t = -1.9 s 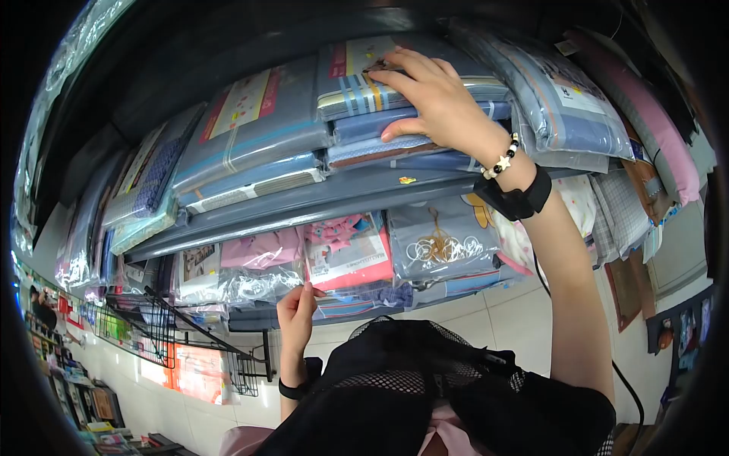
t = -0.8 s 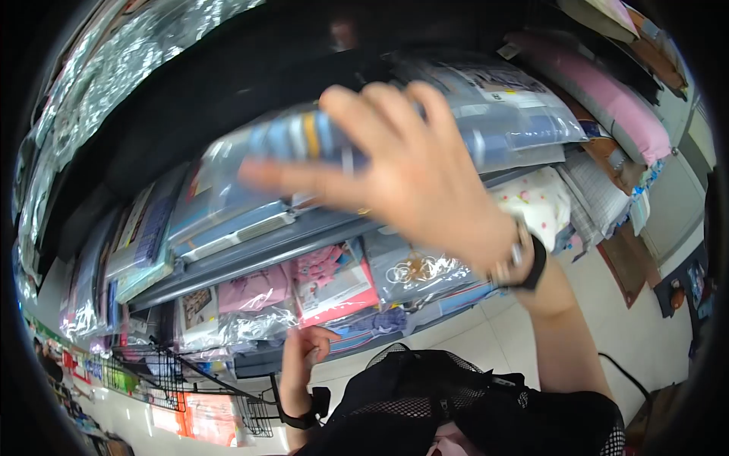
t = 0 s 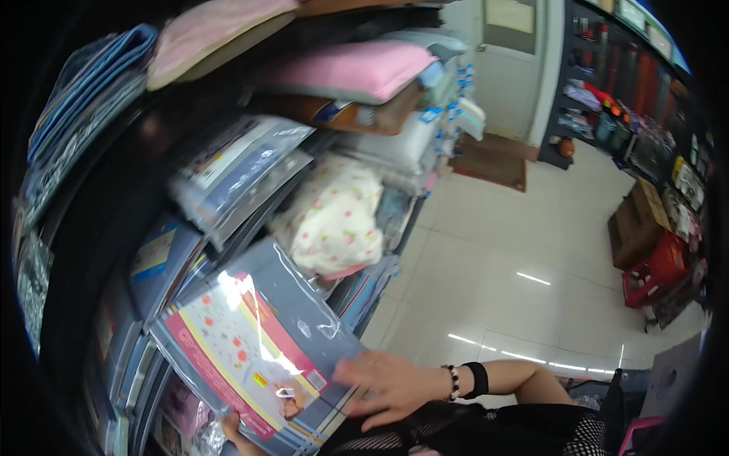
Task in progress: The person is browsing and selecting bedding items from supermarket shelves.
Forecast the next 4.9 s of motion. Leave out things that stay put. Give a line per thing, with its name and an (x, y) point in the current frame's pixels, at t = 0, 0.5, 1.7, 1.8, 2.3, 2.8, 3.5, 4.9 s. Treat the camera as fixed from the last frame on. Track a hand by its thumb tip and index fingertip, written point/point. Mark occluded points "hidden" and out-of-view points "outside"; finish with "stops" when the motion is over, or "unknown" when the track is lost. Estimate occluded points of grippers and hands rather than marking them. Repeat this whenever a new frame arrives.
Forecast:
blue packaged bed sheet with pink label: (260, 348) (501, 328) (526, 144) (527, 130) (519, 108) (483, 84) (483, 76) (555, 166)
left hand: (233, 418)/(244, 406) (437, 353)/(435, 322) (494, 127)/(498, 136) (495, 118)/(498, 125) (495, 95)/(497, 100) (461, 82)/(460, 86) (476, 73)/(472, 78) (580, 180)/(573, 189)
right hand: (369, 400)/(358, 362) (556, 337)/(540, 318) (549, 141)/(545, 149) (551, 128)/(547, 135) (536, 109)/(533, 115) (500, 83)/(497, 88) (489, 74)/(483, 79) (543, 162)/(547, 176)

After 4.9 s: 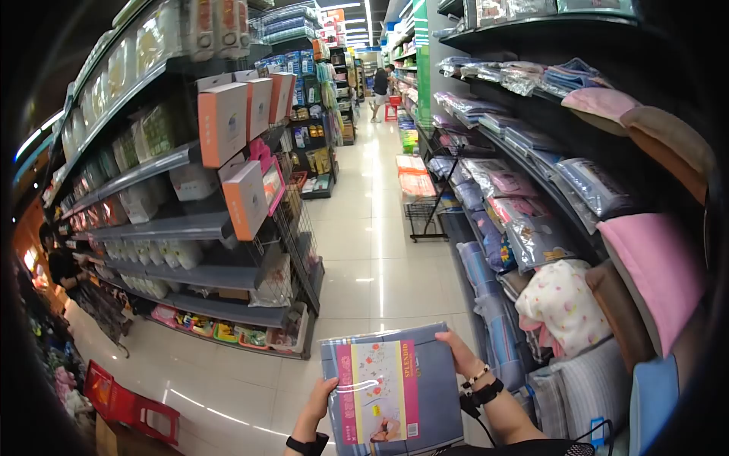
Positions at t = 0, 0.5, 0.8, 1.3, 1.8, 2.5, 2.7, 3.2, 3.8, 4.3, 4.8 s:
blue packaged bed sheet with pink label: (391, 390) (400, 270) (374, 217) (362, 174) (377, 137) (377, 117) (372, 114) (365, 107) (367, 98) (361, 92) (365, 85)
left hand: (334, 376)/(347, 374) (349, 225)/(357, 235) (341, 192)/(346, 200) (333, 163)/(338, 167) (355, 127)/(360, 131) (363, 109)/(367, 111) (358, 108)/(362, 110) (350, 103)/(354, 106) (355, 95)/(358, 98) (351, 90)/(354, 92) (355, 82)/(357, 84)
right hand: (437, 329)/(425, 322) (427, 227)/(418, 231) (394, 181)/(389, 187) (374, 151)/(372, 156) (390, 125)/(387, 128) (390, 108)/(388, 110) (383, 106)/(382, 107) (372, 100)/(371, 102) (374, 92)/(373, 94) (368, 87)/(367, 88) (370, 81)/(370, 82)

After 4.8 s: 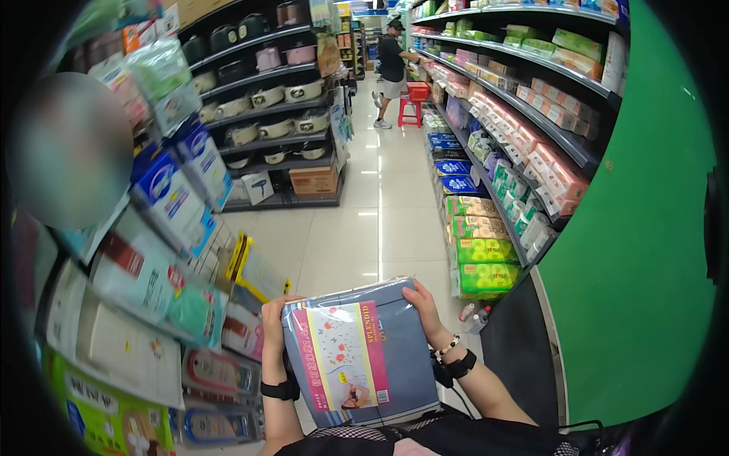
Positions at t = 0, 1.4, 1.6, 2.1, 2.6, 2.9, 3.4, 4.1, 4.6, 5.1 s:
blue packaged bed sheet with pink label: (358, 353) (430, 153) (422, 139) (420, 145) (434, 187) (454, 224) (421, 289) (449, 415) outside hidden
left hand: (281, 300)/(301, 299) (396, 132)/(401, 137) (385, 126)/(387, 132) (384, 151)/(387, 157) (420, 206)/(427, 210) (470, 273)/(467, 271) (453, 340)/(451, 329) outside/(485, 454) outside unknown
right hand: (406, 286)/(398, 282) (448, 133)/(443, 136) (428, 117)/(424, 121) (395, 120)/(397, 126) (395, 178)/(395, 186) (431, 230)/(432, 235) (389, 329)/(394, 334) outside unknown

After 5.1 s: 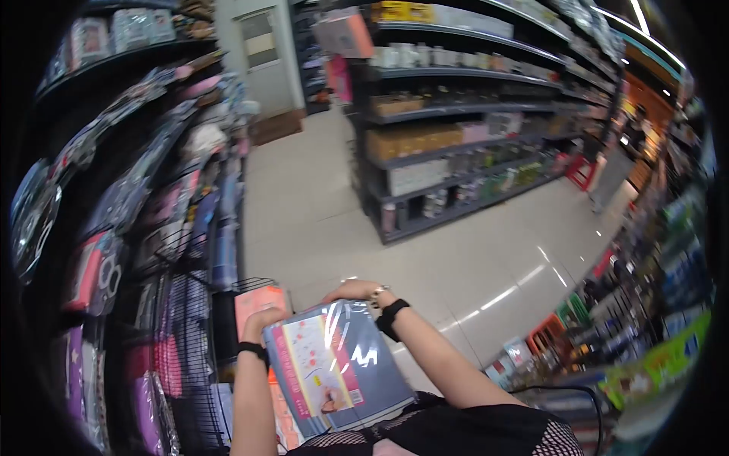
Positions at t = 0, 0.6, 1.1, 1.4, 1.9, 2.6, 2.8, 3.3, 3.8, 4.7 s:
blue packaged bed sheet with pink label: (335, 365) (307, 235) (277, 172) (265, 143) (269, 122) (261, 96) (265, 88) (268, 78) (262, 69) (275, 60)
left hand: (296, 309)/(299, 312) (284, 212)/(284, 217) (261, 164)/(261, 169) (250, 137)/(249, 142) (258, 119)/(257, 124) (251, 91)/(252, 95) (254, 84)/(256, 86) (259, 76)/(260, 77) (252, 69)/(254, 70) (267, 58)/(270, 59)
right hand: (336, 298)/(337, 304) (305, 189)/(308, 198) (275, 141)/(278, 150) (262, 119)/(266, 125) (269, 104)/(271, 110) (265, 84)/(268, 89) (269, 76)/(271, 81) (273, 70)/(275, 74) (268, 64)/(269, 67) (279, 54)/(281, 56)

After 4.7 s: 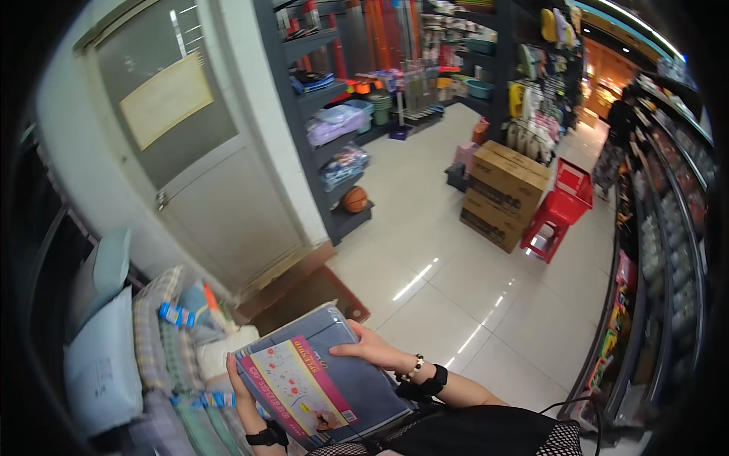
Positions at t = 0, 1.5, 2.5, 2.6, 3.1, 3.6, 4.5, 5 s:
blue packaged bed sheet with pink label: (319, 382) (392, 351) outside outside hidden hidden hidden hidden
left hand: (232, 350)/(253, 347) (392, 309)/(392, 314) outside outside unknown
right hand: (338, 349)/(335, 328) (421, 377)/(428, 374) unknown

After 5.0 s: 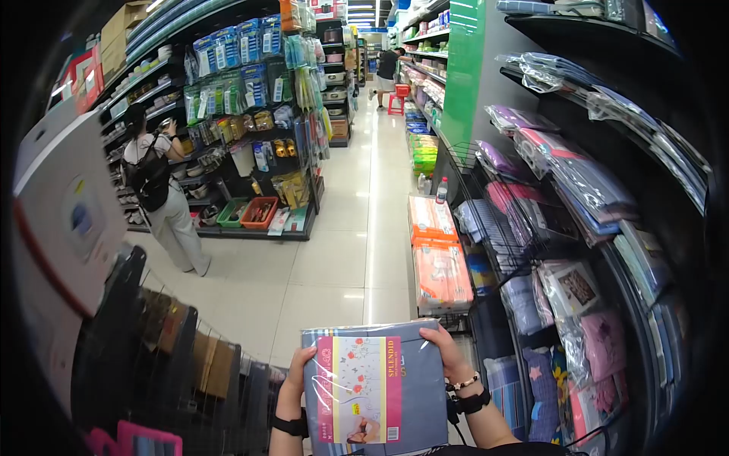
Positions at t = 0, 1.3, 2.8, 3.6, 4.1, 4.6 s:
blue packaged bed sheet with pink label: (375, 388) (352, 141) (372, 91) (387, 81) (398, 79) (397, 74)
left hand: (308, 346)/(321, 350) (329, 132)/(335, 137) (360, 88)/(363, 91) (377, 76)/(379, 79) (393, 74)/(394, 77) (390, 71)/(392, 73)
right hand: (423, 327)/(416, 320) (375, 124)/(375, 127) (385, 83)/(385, 84) (398, 77)/(397, 79) (411, 78)/(410, 79) (407, 70)/(407, 71)

